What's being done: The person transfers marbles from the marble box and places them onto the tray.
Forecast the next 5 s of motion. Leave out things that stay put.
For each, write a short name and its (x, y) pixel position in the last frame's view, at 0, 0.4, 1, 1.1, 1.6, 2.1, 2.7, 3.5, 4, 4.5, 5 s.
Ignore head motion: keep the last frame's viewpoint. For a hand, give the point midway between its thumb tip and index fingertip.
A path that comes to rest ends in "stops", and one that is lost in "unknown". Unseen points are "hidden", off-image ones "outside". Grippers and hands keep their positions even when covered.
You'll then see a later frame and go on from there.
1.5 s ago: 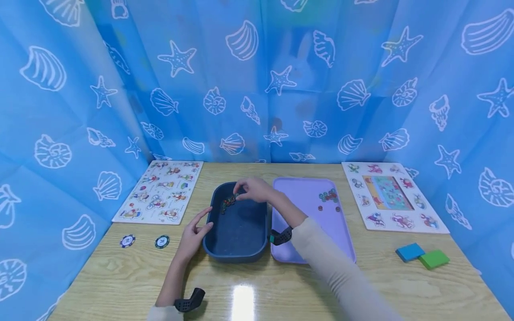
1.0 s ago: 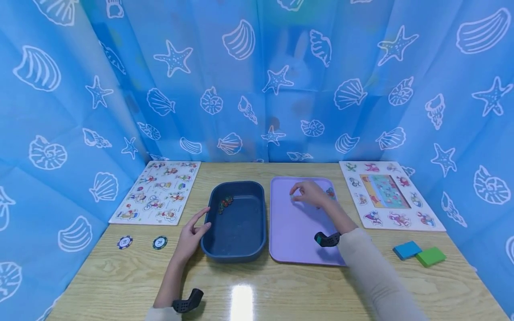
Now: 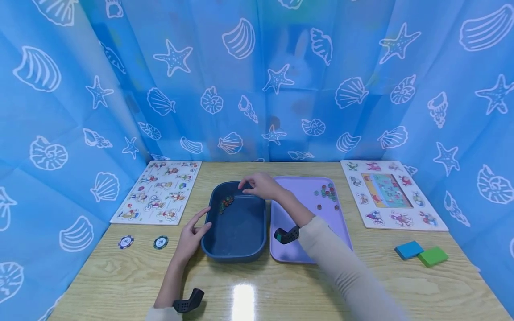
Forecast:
dark glass marble: hidden hidden (231, 204) (231, 201) (283, 191) (306, 198) (312, 197) hidden hidden hidden hidden
red glass marble: hidden hidden hidden hidden hidden hidden hidden (228, 204) (233, 199) (290, 192) (302, 199)
right hand: (246, 189) (233, 195) (236, 202) (237, 199) (283, 190) (306, 196) (248, 188) (232, 203) (239, 196) (290, 191) (300, 195)

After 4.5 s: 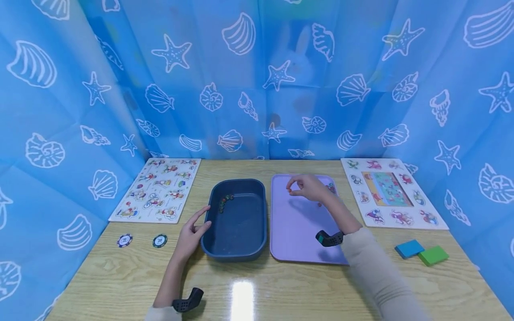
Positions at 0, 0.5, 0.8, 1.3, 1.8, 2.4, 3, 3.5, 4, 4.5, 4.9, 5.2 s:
red glass marble: (290, 191) (303, 197) hidden hidden hidden hidden hidden hidden hidden hidden hidden hidden
dark glass marble: hidden hidden hidden hidden (231, 201) (253, 188) (305, 200) hidden hidden hidden hidden hidden
green glass marble: hidden hidden hidden hidden hidden hidden hidden hidden hidden (226, 206) (232, 198) (259, 186)
right hand: (290, 190) (301, 193) (268, 185) (233, 190) (236, 199) (256, 187) (305, 198) (275, 188) (231, 193) (230, 205) (237, 197) (262, 185)

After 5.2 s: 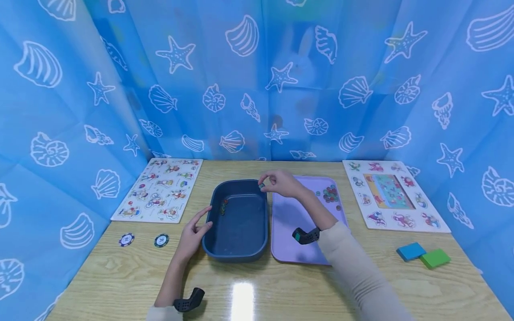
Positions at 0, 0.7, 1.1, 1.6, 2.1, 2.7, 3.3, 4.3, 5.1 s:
green glass marble: (261, 187) (307, 199) hidden hidden hidden hidden hidden hidden hidden
green glass marble: hidden hidden hidden hidden (224, 209) (241, 195) (305, 198) hidden hidden
right hand: (264, 186) (308, 197) (283, 188) (232, 195) (229, 207) (246, 194) (304, 196) (238, 191) (234, 204)

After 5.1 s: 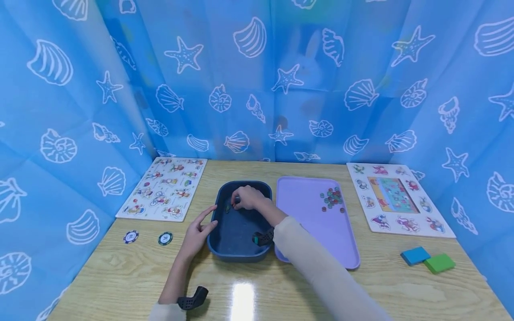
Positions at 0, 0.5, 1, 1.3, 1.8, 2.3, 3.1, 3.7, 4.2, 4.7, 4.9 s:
red glass marble: (234, 206) (252, 192) (304, 200) (312, 204) stops
green glass marble: hidden hidden hidden hidden (229, 201) (229, 201) (238, 196) (293, 196) (307, 202) (315, 201) (315, 201)
right hand: (238, 204) (256, 191) (305, 198) (312, 201) (267, 188) (235, 195) (243, 195) (294, 195) (306, 201) (259, 189) (240, 193)

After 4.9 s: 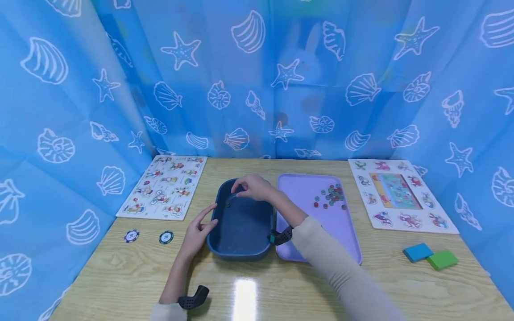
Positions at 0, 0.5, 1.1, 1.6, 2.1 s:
green glass marble: (228, 205) (229, 206) (244, 191) (296, 199) (310, 207)
right hand: (240, 192) (233, 204) (249, 190) (297, 198) (310, 206)

